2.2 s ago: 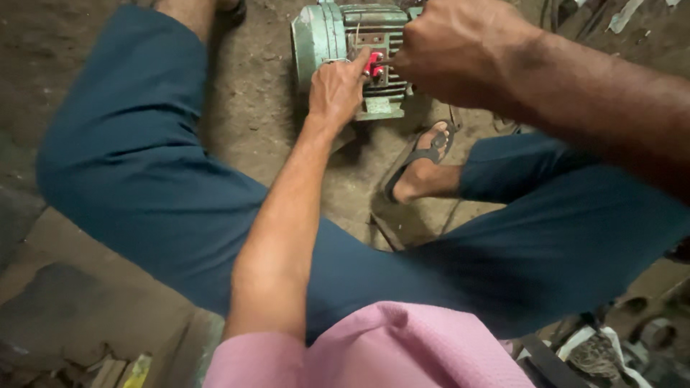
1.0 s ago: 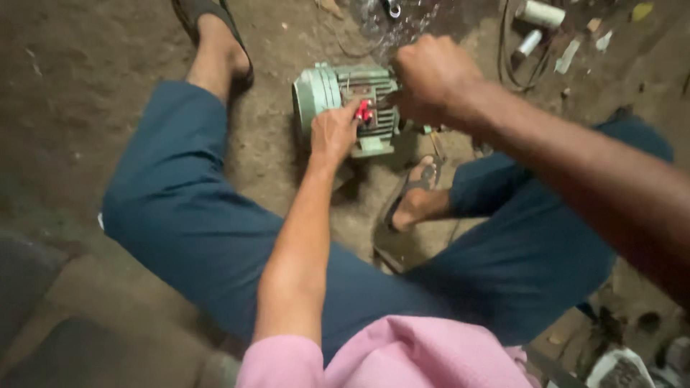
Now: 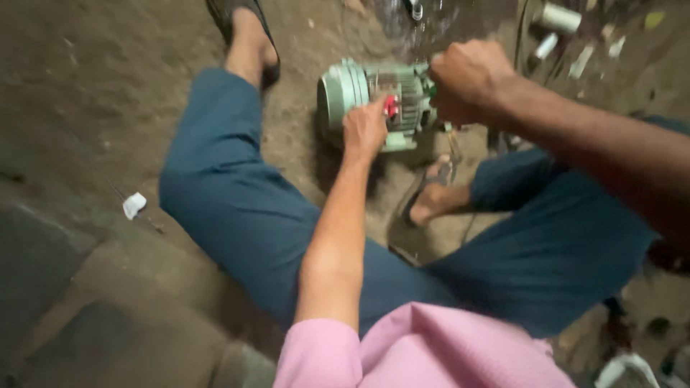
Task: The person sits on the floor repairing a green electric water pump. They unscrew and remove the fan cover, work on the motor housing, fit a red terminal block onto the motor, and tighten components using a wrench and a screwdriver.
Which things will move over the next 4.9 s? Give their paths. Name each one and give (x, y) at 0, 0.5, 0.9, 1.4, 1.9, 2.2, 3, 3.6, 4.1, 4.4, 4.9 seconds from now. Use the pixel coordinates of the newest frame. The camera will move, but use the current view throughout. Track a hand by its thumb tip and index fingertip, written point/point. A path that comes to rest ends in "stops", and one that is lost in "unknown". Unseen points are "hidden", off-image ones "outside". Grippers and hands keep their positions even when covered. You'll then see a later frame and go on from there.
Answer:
green-handled screwdriver: (430, 87) (431, 77) (442, 57) hidden hidden hidden (416, 213) (399, 179) stops
left hand: (384, 107)/(388, 88) (384, 111)/(385, 87) (459, 107)/(441, 82) (462, 82)/(451, 82) (475, 98)/(467, 96) (482, 94)/(473, 94) (387, 100)/(369, 74) (366, 136)/(371, 104) (359, 145)/(355, 102) (367, 136)/(359, 99) (383, 130)/(375, 109)
right hand: (446, 104)/(453, 95) (429, 98)/(428, 78) (418, 61)/(431, 56) (447, 35)/(451, 84) (498, 39)/(476, 86) (498, 34)/(484, 69) (414, 139)/(415, 156) (408, 134)/(413, 137) (397, 127)/(397, 107) (406, 122)/(399, 106) (393, 108)/(405, 104)

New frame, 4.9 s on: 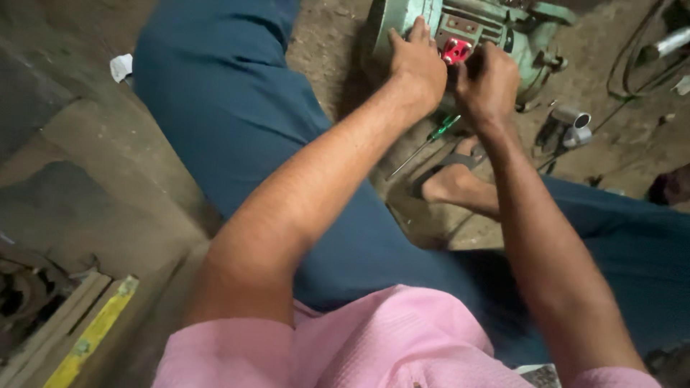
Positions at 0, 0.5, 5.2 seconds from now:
left hand: (433, 80)/(434, 49) (445, 84)/(446, 50) outside
right hand: (457, 57)/(474, 58) (462, 64)/(475, 60) (462, 68)/(484, 45)

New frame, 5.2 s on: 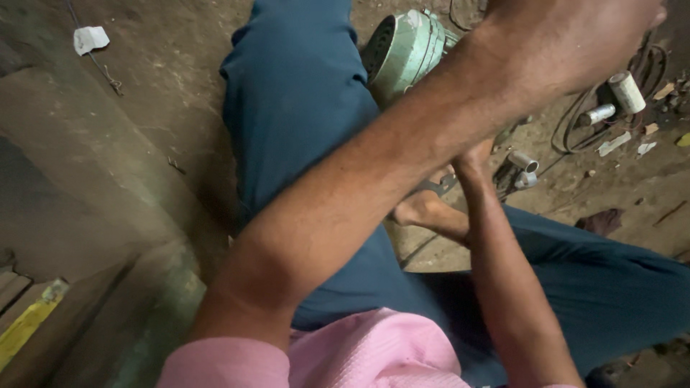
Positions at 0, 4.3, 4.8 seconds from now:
left hand: (656, 2)/(627, 3) (598, 59)/(595, 25) (637, 49)/(662, 2)
right hand: (444, 109)/(464, 93) (480, 89)/(478, 89) (426, 97)/(433, 96)

